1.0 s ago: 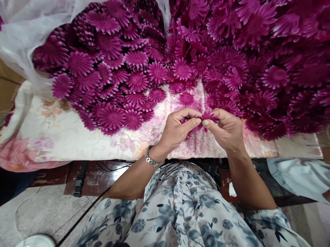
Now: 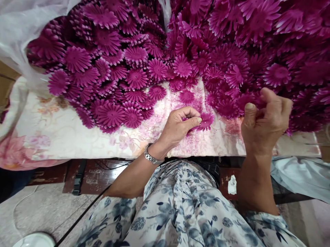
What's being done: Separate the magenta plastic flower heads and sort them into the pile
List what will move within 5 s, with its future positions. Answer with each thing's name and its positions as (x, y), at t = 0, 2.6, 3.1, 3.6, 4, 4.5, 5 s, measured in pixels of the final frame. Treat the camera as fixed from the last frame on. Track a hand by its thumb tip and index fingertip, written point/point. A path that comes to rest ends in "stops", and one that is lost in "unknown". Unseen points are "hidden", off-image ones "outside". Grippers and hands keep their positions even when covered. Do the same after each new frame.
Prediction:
stack of magenta flower heads: (205, 121) (186, 115) (187, 113) (190, 112) (185, 112) (189, 115) (194, 122)
left hand: (205, 119)/(200, 121) (188, 117)/(191, 105) (192, 114)/(191, 102) (193, 110)/(193, 101) (190, 110)/(193, 96) (187, 111)/(192, 99) (197, 121)/(195, 112)
right hand: (250, 105)/(259, 90) (290, 133)/(304, 139) unknown

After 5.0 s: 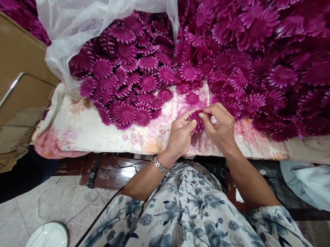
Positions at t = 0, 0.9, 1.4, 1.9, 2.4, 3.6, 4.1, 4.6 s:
stack of magenta flower heads: (197, 120) (197, 125) (195, 124) (193, 124) (192, 123) (201, 124) (182, 121) (185, 120)
left hand: (200, 120)/(199, 111) (195, 121)/(195, 115) (196, 121)/(195, 118) (194, 120)/(193, 120) (191, 119)/(189, 123) (203, 121)/(200, 122) (189, 114)/(181, 121) (188, 113)/(181, 119)
right hand: (200, 114)/(200, 117) (209, 101)/(206, 100) (194, 118)/(192, 115) (191, 122)/(192, 116) (205, 107)/(208, 114) (204, 116)/(216, 129) (203, 127)/(210, 132) (207, 126)/(210, 123)

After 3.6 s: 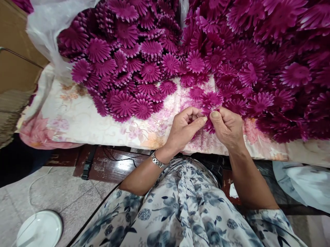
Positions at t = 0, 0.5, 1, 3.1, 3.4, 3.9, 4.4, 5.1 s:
stack of magenta flower heads: (207, 121) (187, 116) (190, 116) (182, 120) (192, 117) (198, 115) (195, 115) (195, 117)
left hand: (210, 118)/(206, 118) (195, 109)/(186, 116) (195, 108)/(186, 114) (186, 97)/(191, 99) (186, 93)/(194, 94) (205, 117)/(194, 116) (199, 116)/(196, 113) (196, 116)/(192, 119)
right hand: (212, 112)/(222, 127) (208, 123)/(214, 130) (213, 123)/(216, 120) (237, 72)/(232, 74) (195, 123)/(193, 111) (204, 116)/(204, 114) (197, 117)/(199, 117) (213, 107)/(210, 109)

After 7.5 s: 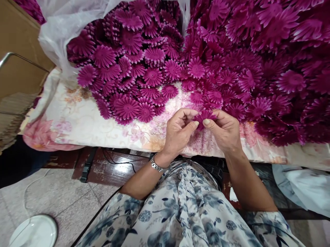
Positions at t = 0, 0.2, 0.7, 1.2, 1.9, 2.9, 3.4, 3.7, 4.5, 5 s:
stack of magenta flower heads: (203, 119) (204, 117) (203, 117) (193, 109) (201, 115) (202, 115) (195, 112) (203, 115) (193, 114) (202, 117)
magenta flower head: hidden hidden hidden hidden hidden hidden hidden hidden (221, 107) (217, 91)
left hand: (202, 121)/(198, 116) (203, 121)/(200, 116) (204, 116)/(196, 119) (193, 110)/(186, 115) (199, 119)/(195, 116) (203, 121)/(196, 122) (197, 114)/(191, 119) (205, 120)/(198, 126) (195, 113)/(188, 116) (203, 123)/(198, 119)
right hand: (203, 121)/(205, 121) (206, 117)/(207, 124) (204, 120)/(211, 130) (224, 100)/(232, 86) (199, 119)/(207, 125) (201, 120)/(207, 127) (217, 102)/(222, 94) (201, 121)/(202, 121) (224, 104)/(232, 118) (200, 122)/(203, 121)

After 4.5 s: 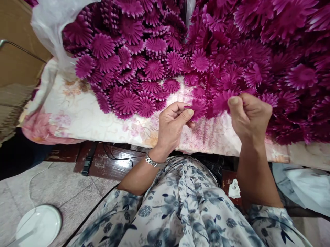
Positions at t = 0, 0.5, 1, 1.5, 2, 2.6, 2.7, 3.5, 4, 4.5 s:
stack of magenta flower heads: (196, 109) (205, 113) (207, 122) (200, 116) (195, 113) (201, 119) (201, 119) (203, 120) (203, 120) (209, 116)
magenta flower head: (225, 102) (222, 86) stops
magenta flower head: hidden hidden hidden hidden (215, 112) (234, 102) hidden hidden hidden hidden
left hand: (198, 108)/(190, 112) (206, 118)/(200, 115) (209, 122)/(206, 120) (203, 115)/(194, 118) (194, 109)/(188, 110) (201, 117)/(195, 117) (201, 117)/(195, 116) (201, 116)/(202, 114) (202, 120)/(200, 127) (204, 120)/(203, 122)
right hand: (228, 99)/(236, 114) (202, 118)/(206, 117) (204, 117)/(214, 128) (216, 113)/(217, 126) (227, 110)/(223, 121) (240, 101)/(235, 103) (236, 102)/(239, 93) (209, 119)/(204, 116) (203, 122)/(203, 117) (212, 118)/(214, 127)

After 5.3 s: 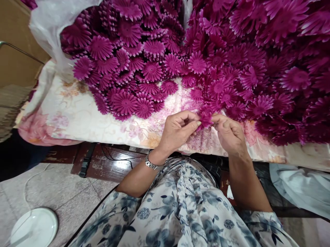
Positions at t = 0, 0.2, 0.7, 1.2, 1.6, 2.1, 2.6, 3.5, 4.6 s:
stack of magenta flower heads: (205, 118) (205, 119) (185, 117) (192, 118) (203, 120) hidden hidden hidden hidden
small stack of magenta flower heads: hidden hidden hidden hidden hidden hidden hidden (178, 97) (190, 110)
left hand: (201, 124)/(200, 125) (201, 123)/(200, 123) (188, 117)/(186, 120) (194, 118)/(190, 121) (193, 124)/(196, 124) (181, 120)/(184, 122) (157, 119)/(162, 121) (158, 116)/(162, 115) (199, 99)/(196, 92)
right hand: (217, 124)/(207, 127) (205, 128)/(206, 128) (211, 128)/(217, 134) (208, 119)/(206, 119) (208, 118)/(210, 126) (239, 81)/(249, 63) (161, 102)/(162, 100) (182, 91)/(176, 84) (234, 142)/(230, 135)

